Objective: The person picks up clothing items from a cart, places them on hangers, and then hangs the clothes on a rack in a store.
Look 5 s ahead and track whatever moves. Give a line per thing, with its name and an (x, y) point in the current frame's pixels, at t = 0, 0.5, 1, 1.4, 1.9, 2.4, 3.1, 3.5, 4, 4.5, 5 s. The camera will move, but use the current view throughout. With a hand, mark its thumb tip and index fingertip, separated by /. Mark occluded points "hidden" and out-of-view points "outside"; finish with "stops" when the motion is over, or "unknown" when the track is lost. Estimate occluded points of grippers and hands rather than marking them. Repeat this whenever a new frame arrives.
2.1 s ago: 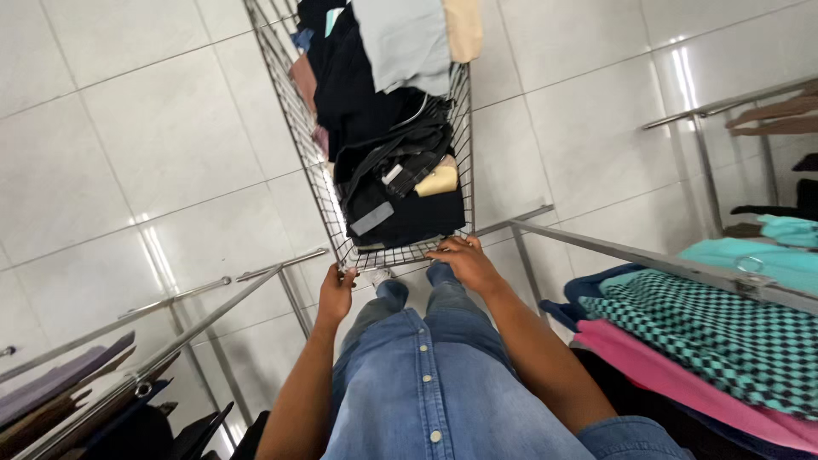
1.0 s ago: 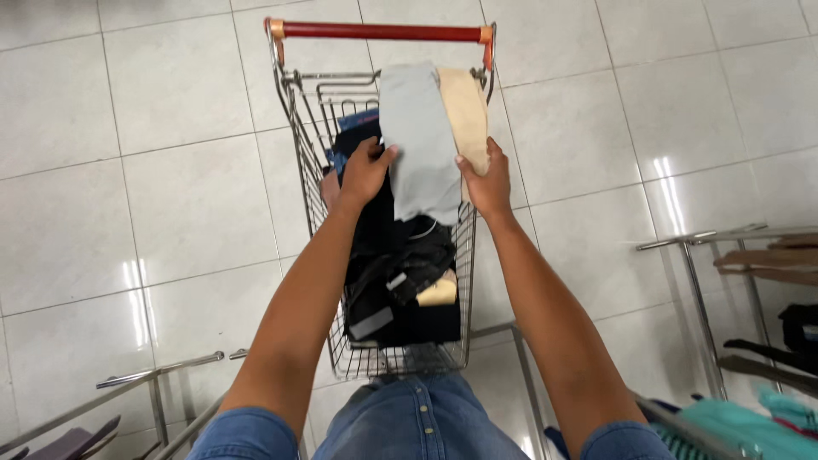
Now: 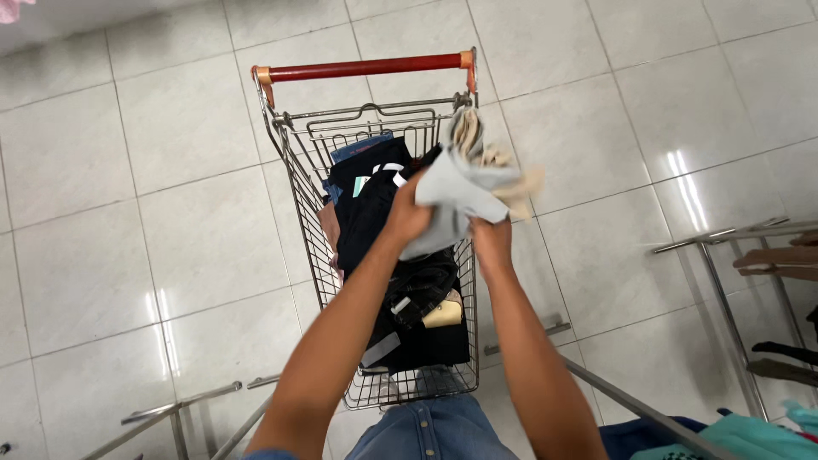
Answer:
stack of grey and beige pleated skirts: (468, 185) (426, 368) (366, 435) outside (390, 422) outside outside outside outside outside outside
left hand: (433, 200)/(441, 169) (415, 444)/(444, 430) (331, 437)/(353, 403) (364, 444)/(379, 413) (395, 434)/(411, 414) outside outside outside outside outside outside
right hand: (460, 209)/(476, 192) (431, 382)/(436, 381) outside outside/(389, 421) (414, 430)/(415, 392) (445, 418)/(431, 392) outside outside outside outside outside

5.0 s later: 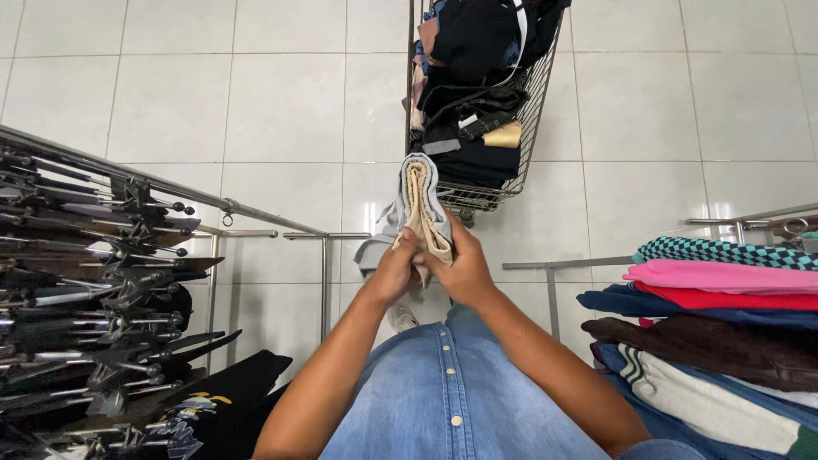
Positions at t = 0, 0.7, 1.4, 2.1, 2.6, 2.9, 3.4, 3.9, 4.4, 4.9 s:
stack of grey and beige pleated skirts: (414, 220) (429, 205) (465, 238) (471, 118) (474, 101) (465, 121) (467, 117) (466, 120) (468, 94) (466, 106)
left hand: (414, 228)/(435, 242) (369, 208)/(359, 198) (391, 243)/(393, 231) (428, 48)/(419, 46) (441, 66)/(430, 51) (465, 114)/(460, 109) (467, 108)/(473, 102) (462, 113)/(464, 116) (461, 77)/(462, 82) (463, 87)/(464, 88)
right hand: (409, 253)/(431, 202) (515, 156)/(503, 160) (564, 231)/(552, 219) (535, 44)/(537, 33) (508, 76)/(521, 53) (467, 122)/(471, 115) (471, 120)/(470, 113) (485, 98)/(480, 105) (483, 81)/(480, 90) (482, 82)/(477, 88)

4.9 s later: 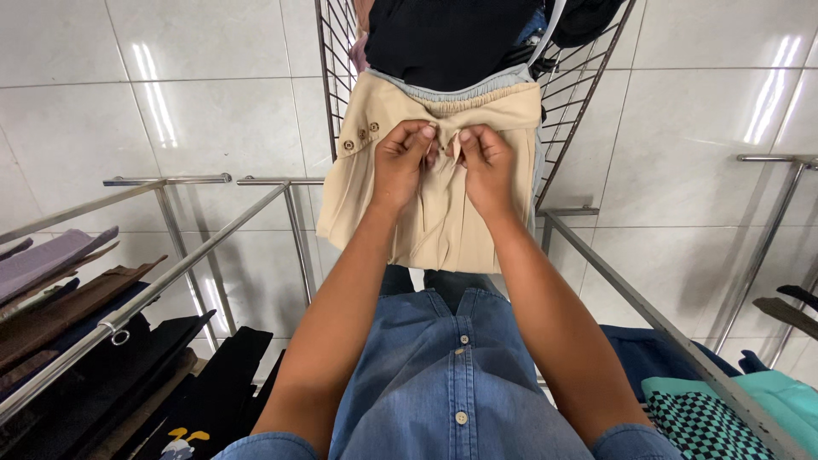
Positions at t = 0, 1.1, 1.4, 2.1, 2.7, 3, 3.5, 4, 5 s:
left hand: (429, 128)/(432, 126) (432, 136)/(443, 131) (454, 143)/(458, 130) (448, 140)/(449, 128) (446, 134)/(442, 120) (446, 135)/(444, 122) (443, 141)/(444, 135) (433, 143)/(432, 154) (373, 131)/(372, 64)
right hand: (463, 129)/(452, 139) (445, 143)/(450, 119) (449, 143)/(446, 125) (451, 141)/(462, 116) (452, 143)/(452, 139) (443, 142)/(445, 135) (452, 137)/(452, 136) (463, 121)/(471, 102) (505, 119)/(507, 92)

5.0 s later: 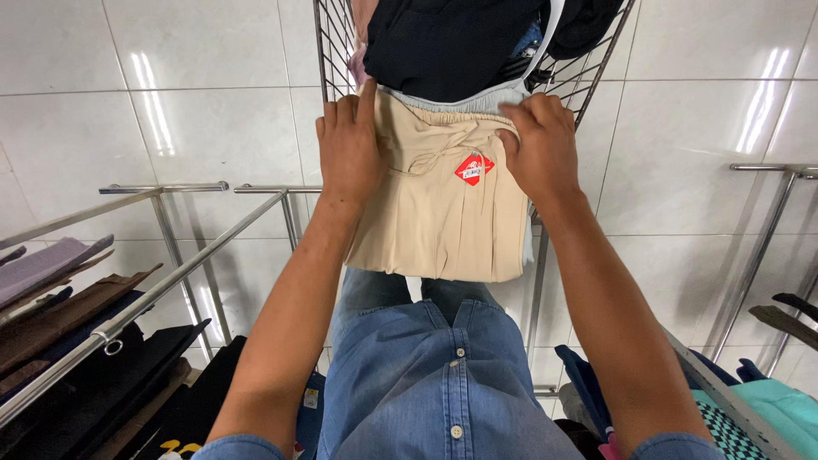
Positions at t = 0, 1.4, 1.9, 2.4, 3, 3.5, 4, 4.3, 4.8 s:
stack of grey and beige pleated skirts: (441, 185) (442, 191) (434, 232) (431, 237) (428, 244) stops
left hand: (369, 144)/(369, 79) (409, 143)/(399, 98) (385, 259)/(391, 260) (432, 225)/(429, 219) (436, 230)/(435, 225) (430, 245)/(421, 244) (410, 241)/(416, 240) (431, 259)/(439, 260) (417, 251)/(429, 238)
right hand: (500, 133)/(502, 106) (483, 137)/(489, 105) (485, 263)/(477, 265) (438, 217)/(451, 219) (461, 221)/(453, 215) (428, 226)/(421, 218) (430, 249)/(429, 253) (435, 244)/(434, 254) (429, 249)/(426, 250)

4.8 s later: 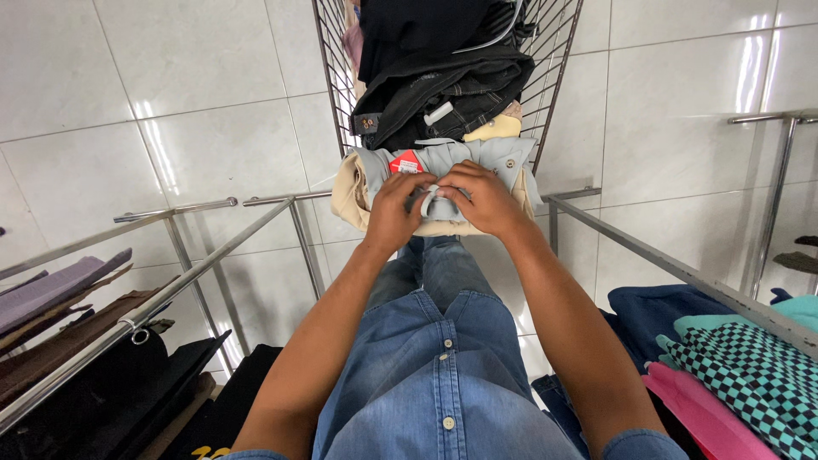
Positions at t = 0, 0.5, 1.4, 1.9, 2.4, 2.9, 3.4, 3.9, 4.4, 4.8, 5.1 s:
left hand: (427, 195)/(437, 177) (409, 188)/(410, 189) (409, 175)/(405, 166) (423, 157)/(423, 162) (432, 172)/(439, 171) (439, 185)/(419, 188) (441, 201)/(438, 184) (448, 201)/(439, 168) (441, 194)/(439, 181) (443, 196)/(442, 186) (437, 188)/(440, 177)
right hand: (438, 187)/(436, 189) (471, 178)/(475, 173) (478, 174)/(465, 139) (458, 165)/(459, 162) (451, 163)/(446, 158) (446, 182)/(454, 170) (446, 198)/(451, 188) (447, 196)/(451, 188) (451, 193)/(450, 184) (456, 186)/(457, 182) (445, 203)/(446, 185)

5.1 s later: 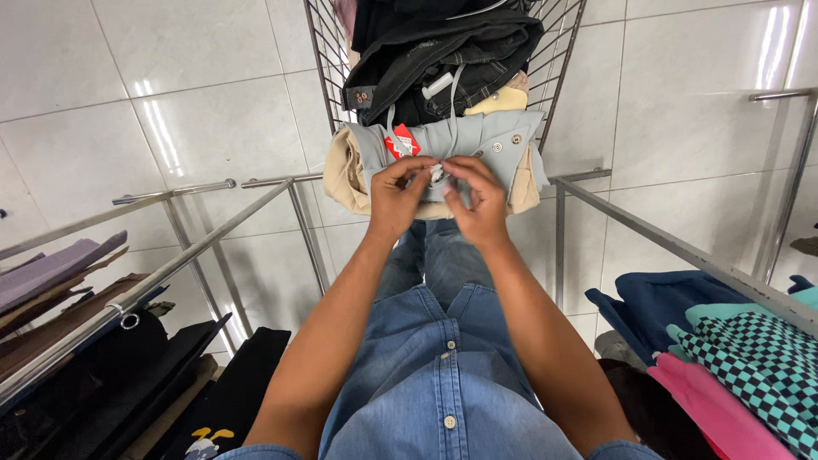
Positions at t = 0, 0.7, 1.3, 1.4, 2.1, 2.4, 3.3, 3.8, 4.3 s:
left hand: (434, 170)/(437, 158) (432, 170)/(433, 164) (441, 176)/(444, 168) (438, 175)/(439, 170) (435, 173)/(434, 164) (434, 177)/(433, 168) (418, 174)/(414, 174) (408, 177)/(406, 181) (386, 215)/(387, 183)
right hand: (443, 187)/(443, 167) (442, 175)/(439, 172) (447, 178)/(445, 171) (446, 175)/(444, 170) (441, 180)/(436, 172) (437, 172)/(440, 166) (453, 153)/(461, 138) (468, 144)/(468, 140) (474, 210)/(468, 182)

